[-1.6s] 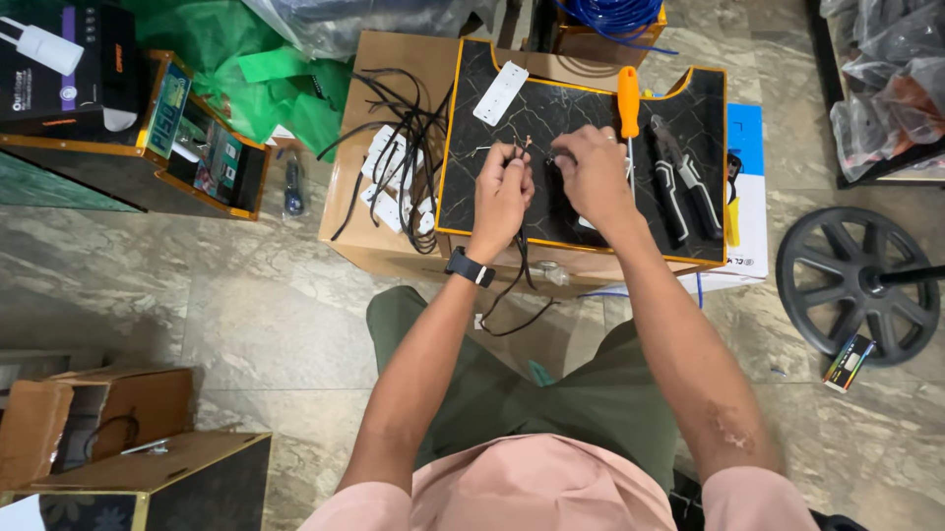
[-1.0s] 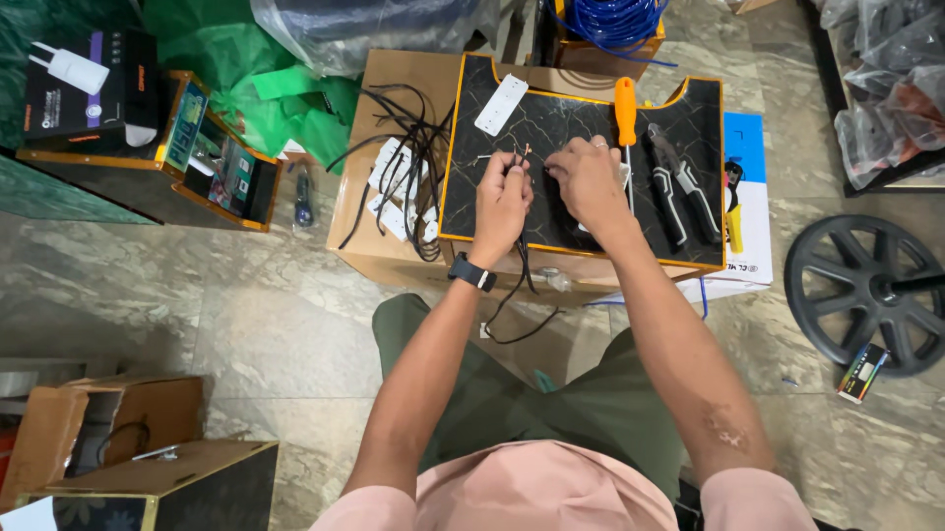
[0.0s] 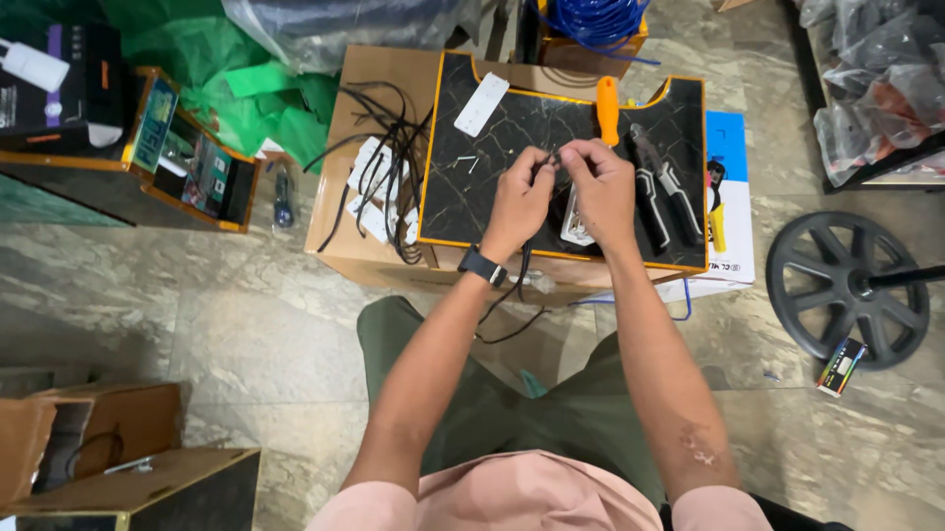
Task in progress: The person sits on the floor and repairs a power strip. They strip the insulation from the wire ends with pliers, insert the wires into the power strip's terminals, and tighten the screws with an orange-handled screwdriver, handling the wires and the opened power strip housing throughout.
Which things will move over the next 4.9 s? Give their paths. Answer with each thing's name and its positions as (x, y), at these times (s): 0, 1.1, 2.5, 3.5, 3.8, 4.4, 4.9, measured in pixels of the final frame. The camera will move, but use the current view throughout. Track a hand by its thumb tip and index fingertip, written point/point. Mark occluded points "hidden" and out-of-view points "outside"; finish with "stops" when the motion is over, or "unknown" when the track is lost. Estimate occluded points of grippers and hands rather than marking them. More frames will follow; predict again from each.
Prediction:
right hand: (566, 154)/(562, 156) (556, 160)/(555, 159) (561, 153)/(578, 127) (571, 160)/(572, 154) (568, 166)/(567, 159) (567, 172)/(553, 157) (556, 160)/(558, 163)

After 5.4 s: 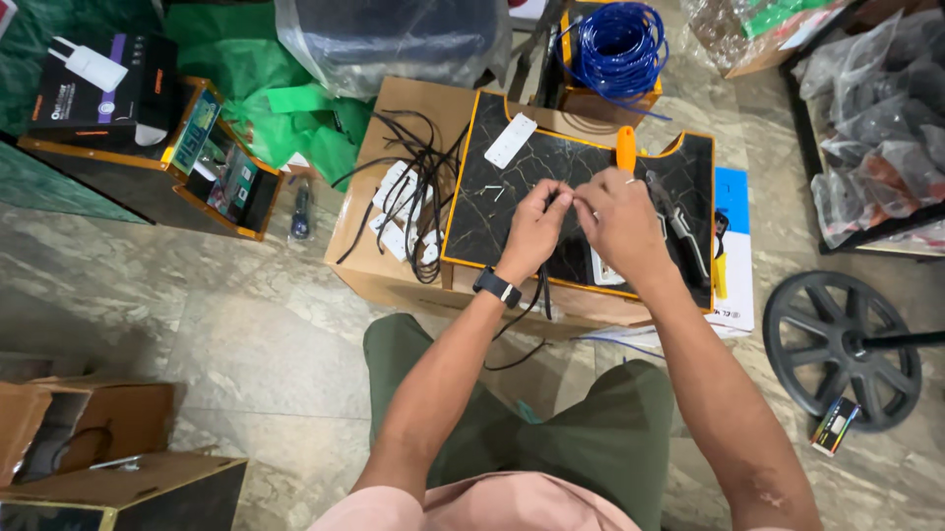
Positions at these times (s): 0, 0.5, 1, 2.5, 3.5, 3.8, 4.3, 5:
black power cords with stripped ends: (542, 283) (537, 290) (538, 288) (522, 296) (543, 298) (542, 298) (539, 289) (551, 285)
left hand: (567, 195)/(570, 196) (568, 202)/(570, 198) (568, 201)/(572, 204) (575, 215)/(574, 198) (586, 218)/(589, 199) (586, 218)/(589, 201) (585, 217)/(587, 197) (577, 208)/(580, 208)
right hand: (578, 205)/(579, 197) (582, 200)/(586, 208) (575, 207)/(585, 208) (585, 194)/(590, 193) (591, 206)/(596, 202) stops

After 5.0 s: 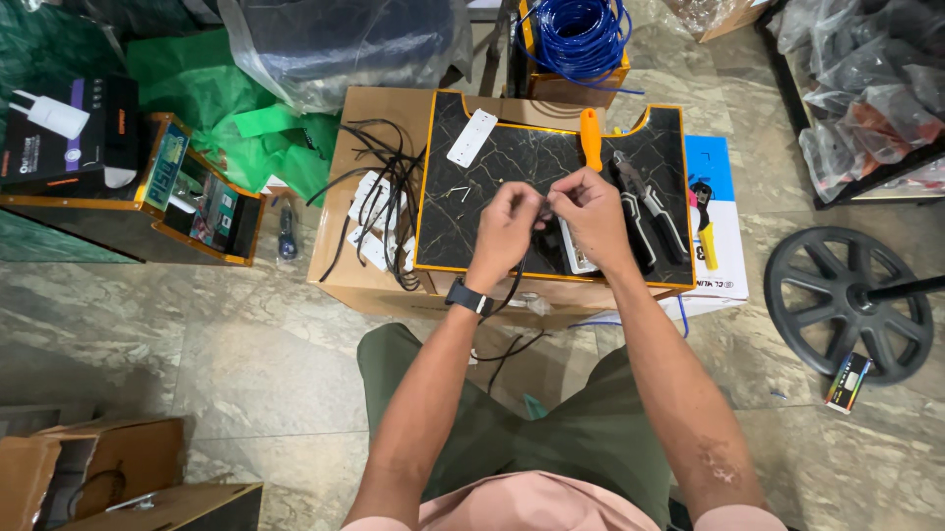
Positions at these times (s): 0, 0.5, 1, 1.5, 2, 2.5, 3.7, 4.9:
left hand: (532, 198)/(536, 197) (542, 208)/(535, 194) (539, 204)/(539, 196) (541, 204)/(544, 195) (536, 205)/(542, 199) (537, 200)/(543, 198) (531, 203)/(532, 214) (537, 209)/(540, 217)
right hand: (551, 195)/(556, 192) (548, 200)/(552, 195) (550, 201)/(547, 196) (549, 201)/(550, 194) (553, 206)/(541, 194) (558, 201)/(552, 196) (559, 222)/(539, 206) (553, 217)/(556, 209)

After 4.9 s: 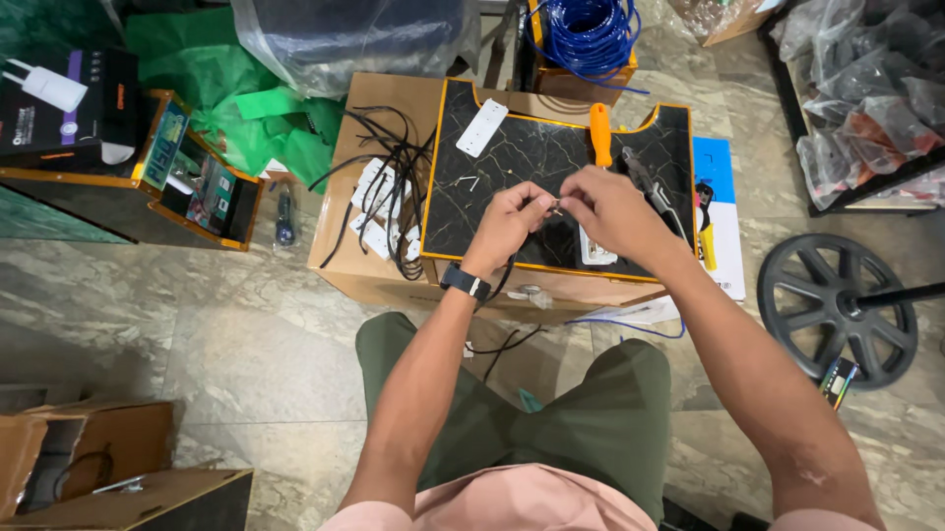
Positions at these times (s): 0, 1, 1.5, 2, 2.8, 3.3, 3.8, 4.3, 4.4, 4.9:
black power cords with stripped ends: (508, 270) (510, 276) (516, 275) (518, 270) (524, 270) (534, 272) (508, 297) (494, 323) (488, 324) (496, 350)
open white power strip housing: (594, 246) (594, 246) (589, 222) (596, 206) (587, 203) (590, 206) (585, 221) (584, 219) (579, 218) (568, 214)
left hand: (548, 198)/(551, 207) (555, 201)/(549, 200) (538, 199)/(545, 188) (548, 196)/(540, 188) (531, 187)/(518, 195) (533, 215)/(548, 196) (542, 216)/(539, 214) (547, 209)/(537, 213) (539, 211)/(530, 215) (536, 218)/(524, 223)
right hand: (566, 205)/(569, 198) (617, 207)/(587, 185) (593, 240)/(589, 202) (572, 208)/(573, 184) (584, 210)/(582, 204) (593, 206)/(591, 201) (585, 203)/(584, 198) (579, 223)/(575, 215) (570, 222)/(567, 218) (564, 224)/(560, 220)

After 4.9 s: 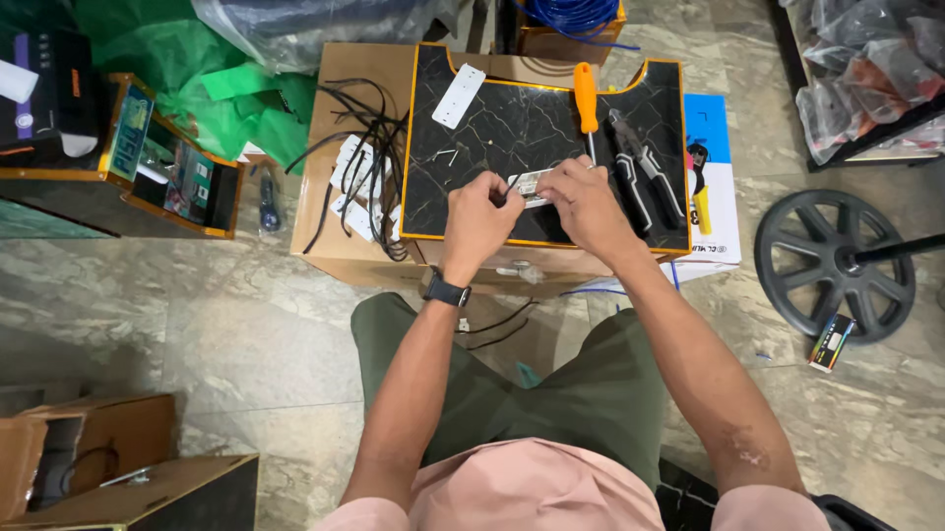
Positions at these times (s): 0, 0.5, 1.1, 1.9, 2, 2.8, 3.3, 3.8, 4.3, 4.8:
black power cords with stripped ends: (480, 329) (478, 334) (467, 304) (458, 324) stops
open white power strip housing: (533, 187) (542, 181) (555, 179) stops
orange-handled screwdriver: (589, 127) (589, 127) (586, 127) (599, 93) (600, 92) (599, 104) (591, 115) (581, 110) (586, 116) (574, 113)
left hand: (516, 190)/(503, 196) (525, 182)/(512, 184) (525, 182)/(516, 176) stops
right hand: (545, 195)/(541, 191) (555, 199)/(543, 192) (578, 141)/(598, 112) (596, 100)/(636, 32) (597, 100)/(642, 28) (585, 118)/(692, 11) (600, 56)/(644, 24) (625, 34)/(634, 17) (602, 45)/(651, 28) (613, 47)/(630, 32)

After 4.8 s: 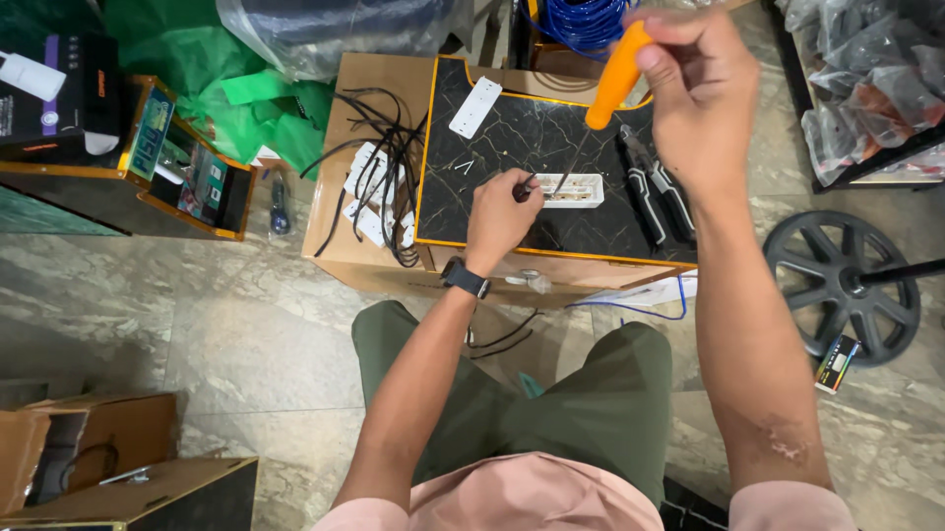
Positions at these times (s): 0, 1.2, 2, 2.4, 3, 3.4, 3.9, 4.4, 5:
black power cords with stripped ends: (471, 323) (475, 318) (473, 315) (474, 316) (474, 315) (475, 314) (476, 316) (475, 326) (486, 301)
orange-handled screwdriver: (598, 117) (608, 119) (612, 122) (612, 130) (608, 124) (617, 125) (622, 130) (637, 142) (626, 144)
left hand: (537, 188)/(530, 182) (539, 191)/(533, 185) (546, 205)/(538, 190) (546, 207)/(538, 195) (546, 206)/(538, 196) (548, 207)/(538, 197) (550, 209)/(541, 197) (553, 212)/(543, 197) (534, 190)/(534, 178)
right hand: (639, 53)/(656, 39) (644, 63)/(666, 46) (648, 60)/(670, 44) (629, 62)/(673, 55) (650, 72)/(664, 60) (639, 66)/(679, 49) (626, 94)/(680, 56) (645, 121)/(709, 70) (625, 127)/(674, 77)

